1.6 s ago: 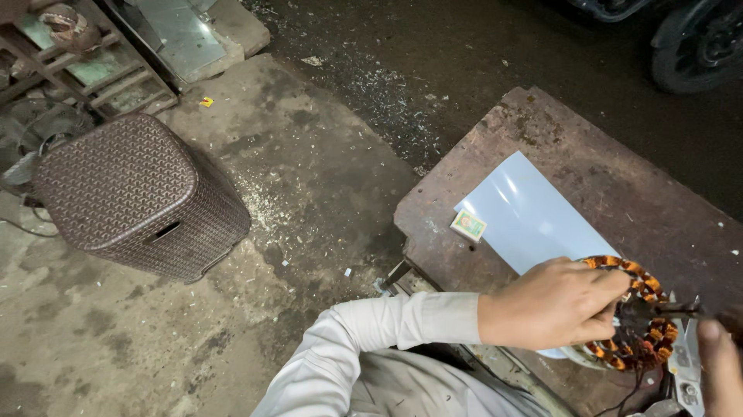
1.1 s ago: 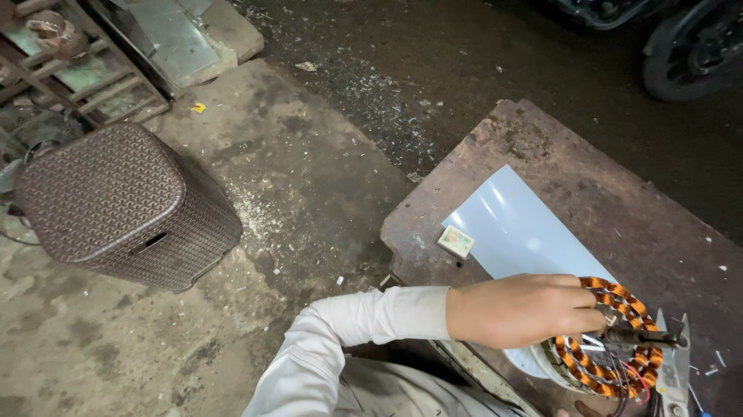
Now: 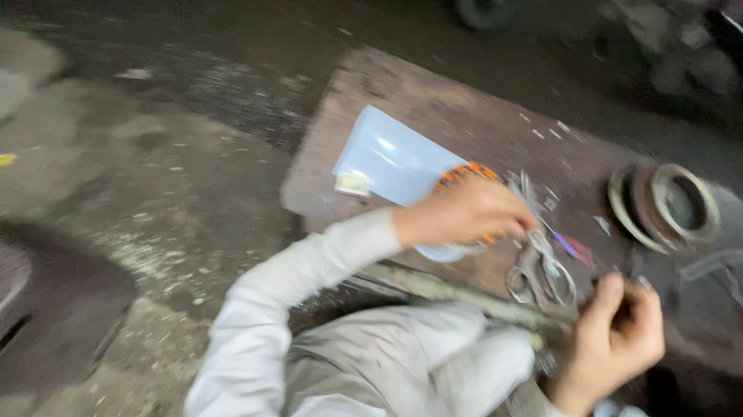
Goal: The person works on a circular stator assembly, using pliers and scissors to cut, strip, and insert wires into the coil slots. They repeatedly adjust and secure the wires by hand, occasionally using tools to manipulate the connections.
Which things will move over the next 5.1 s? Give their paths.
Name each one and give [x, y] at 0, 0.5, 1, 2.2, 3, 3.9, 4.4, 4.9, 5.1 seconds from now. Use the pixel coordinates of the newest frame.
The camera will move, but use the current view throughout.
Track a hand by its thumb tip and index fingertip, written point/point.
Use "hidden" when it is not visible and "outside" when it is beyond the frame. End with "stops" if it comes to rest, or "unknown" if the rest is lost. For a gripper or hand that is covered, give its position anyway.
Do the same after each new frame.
large metal scissors: [536, 246] [542, 252] [550, 273] [581, 252] [586, 241] [541, 249] [559, 301] stops
red and black lead wires: [557, 237] [558, 190] [562, 165] [508, 164] [533, 192] [535, 174] [551, 190] [536, 196] [530, 194]
left hand: [517, 233]/[527, 228] [547, 205]/[552, 199] [559, 180]/[569, 178] [538, 175]/[551, 171] [524, 200]/[537, 198] [539, 194]/[541, 184] [544, 207]/[550, 189] [492, 212]/[499, 203] [508, 206]/[518, 199]
right hand: [599, 284]/[592, 296] [526, 298]/[551, 274] [534, 288]/[544, 295] [560, 290]/[604, 313] [585, 296]/[614, 284] [513, 278]/[534, 280] [512, 203]/[514, 199] [525, 204]/[526, 200] [525, 201]/[530, 195]

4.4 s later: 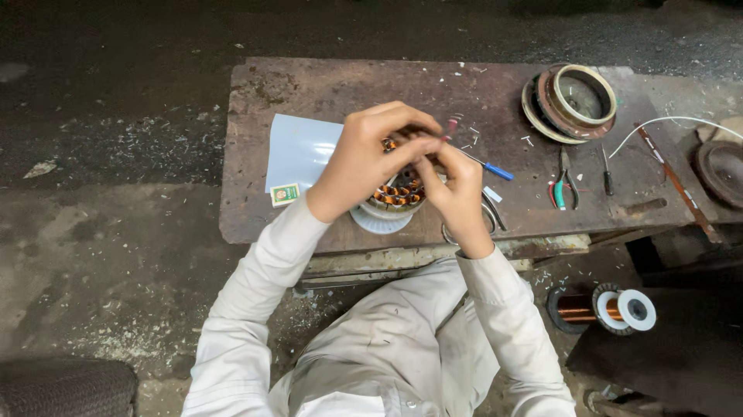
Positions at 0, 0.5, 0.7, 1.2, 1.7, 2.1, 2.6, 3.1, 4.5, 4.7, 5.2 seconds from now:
red and black lead wires: [448, 129] [441, 138] [433, 138] [421, 125] [436, 128] [432, 135] [431, 139] [426, 133] [407, 146] [407, 151] [397, 157]
left hand: [431, 147]/[430, 129] [402, 168]/[406, 157] [410, 158]/[417, 148] [411, 135]/[416, 121] [419, 139]/[425, 129] [421, 143]/[424, 131] [409, 148]/[423, 132] [417, 147]/[418, 134] [394, 158]/[399, 147] [399, 157]/[402, 150] [394, 157]/[396, 146]
right hand: [415, 153]/[417, 149] [421, 150]/[422, 146] [418, 148]/[421, 141] [411, 156]/[412, 142] [426, 150]/[430, 143] [420, 152]/[426, 145] [426, 150]/[429, 142] [423, 155]/[430, 144] [408, 158]/[411, 156] [410, 160]/[413, 160] [403, 164]/[405, 160]

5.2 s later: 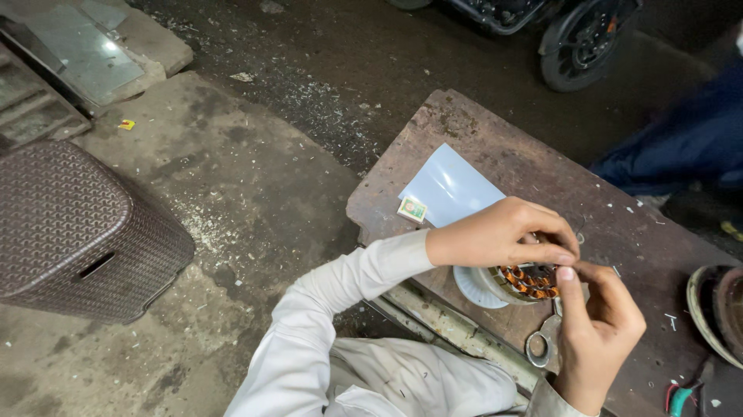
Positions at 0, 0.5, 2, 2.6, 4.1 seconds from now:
red and black lead wires: [564, 262] [542, 268] [539, 281] [541, 288] [536, 303]
left hand: [568, 262]/[573, 253] [523, 269]/[510, 276] [486, 304]/[509, 299] [494, 311]/[500, 290] [495, 311]/[501, 302]
right hand: [562, 271]/[565, 269] [521, 286]/[528, 281] [517, 311]/[517, 311] [511, 317]/[514, 316] [508, 322]/[512, 317]

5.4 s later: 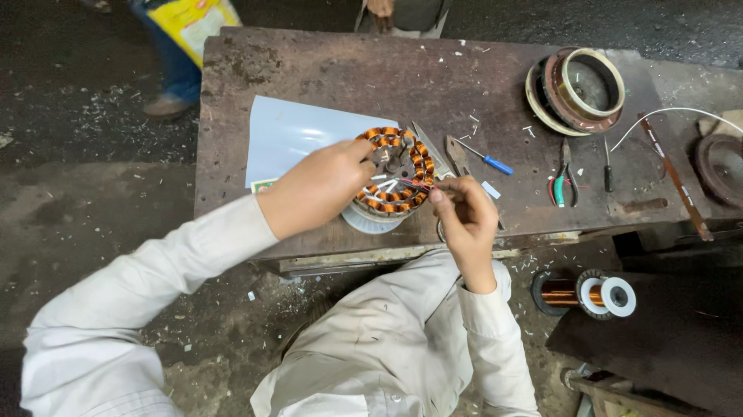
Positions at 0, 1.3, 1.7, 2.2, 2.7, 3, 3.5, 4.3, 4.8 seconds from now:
red and black lead wires: [420, 184] [394, 187] [397, 186] [380, 184] [375, 182] [381, 180] [372, 179] [370, 183] [379, 176]
left hand: [359, 186]/[363, 178] [365, 200]/[363, 180] [369, 215]/[364, 204] [367, 186]/[360, 176] [366, 176]/[365, 167] [371, 182]/[374, 166] [366, 177]/[369, 160] [362, 183]/[359, 179] [354, 192]/[368, 176]
right hand: [433, 193]/[435, 186] [389, 195]/[396, 189] [380, 204]/[385, 197] [377, 198]/[377, 187] [374, 192]/[376, 184] [374, 192]/[377, 185] [373, 190]/[374, 183] [375, 192]/[375, 184] [376, 190]/[380, 181]

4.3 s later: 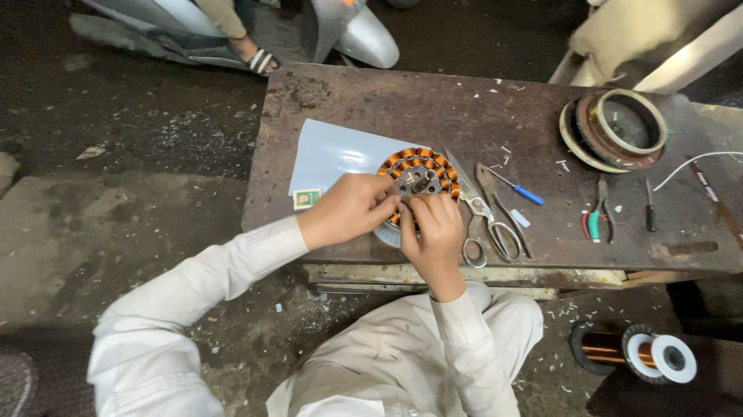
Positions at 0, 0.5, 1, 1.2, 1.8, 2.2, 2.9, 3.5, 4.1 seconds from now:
red and black lead wires: [402, 199] [411, 192] [413, 196] [418, 194] [420, 205] [422, 206] [418, 203] stops
right hand: [405, 207]/[406, 199] [407, 205]/[411, 197] [407, 206]/[410, 199] [408, 206]/[414, 200] [411, 206]/[415, 199] [412, 206]/[416, 200] [411, 204]/[415, 197] [413, 205]/[417, 199] [435, 192]/[445, 177]

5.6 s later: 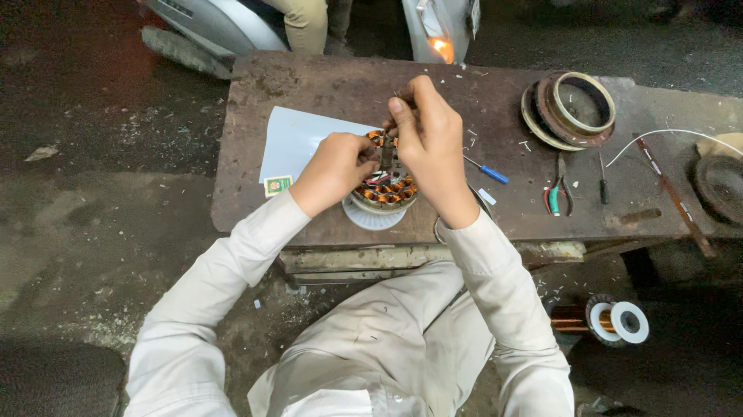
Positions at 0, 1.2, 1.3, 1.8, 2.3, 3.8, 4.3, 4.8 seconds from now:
thin dark pull wire: [392, 122] [413, 121] [449, 96] [514, 76] [503, 124] [379, 135] [414, 139] [435, 141]
left hand: [374, 167]/[371, 156] [378, 157]/[383, 138] [379, 156]/[384, 140] [381, 160]/[378, 149] [371, 166]/[360, 160] [353, 198]/[341, 162] [382, 207]/[364, 171] [382, 211]/[365, 178]
right hand: [397, 101]/[406, 109] [444, 74]/[446, 85] [505, 38]/[503, 51] [532, 52]/[534, 60] [537, 106]/[531, 108] [384, 182]/[377, 181] [443, 136]/[440, 134] [458, 123]/[465, 124]

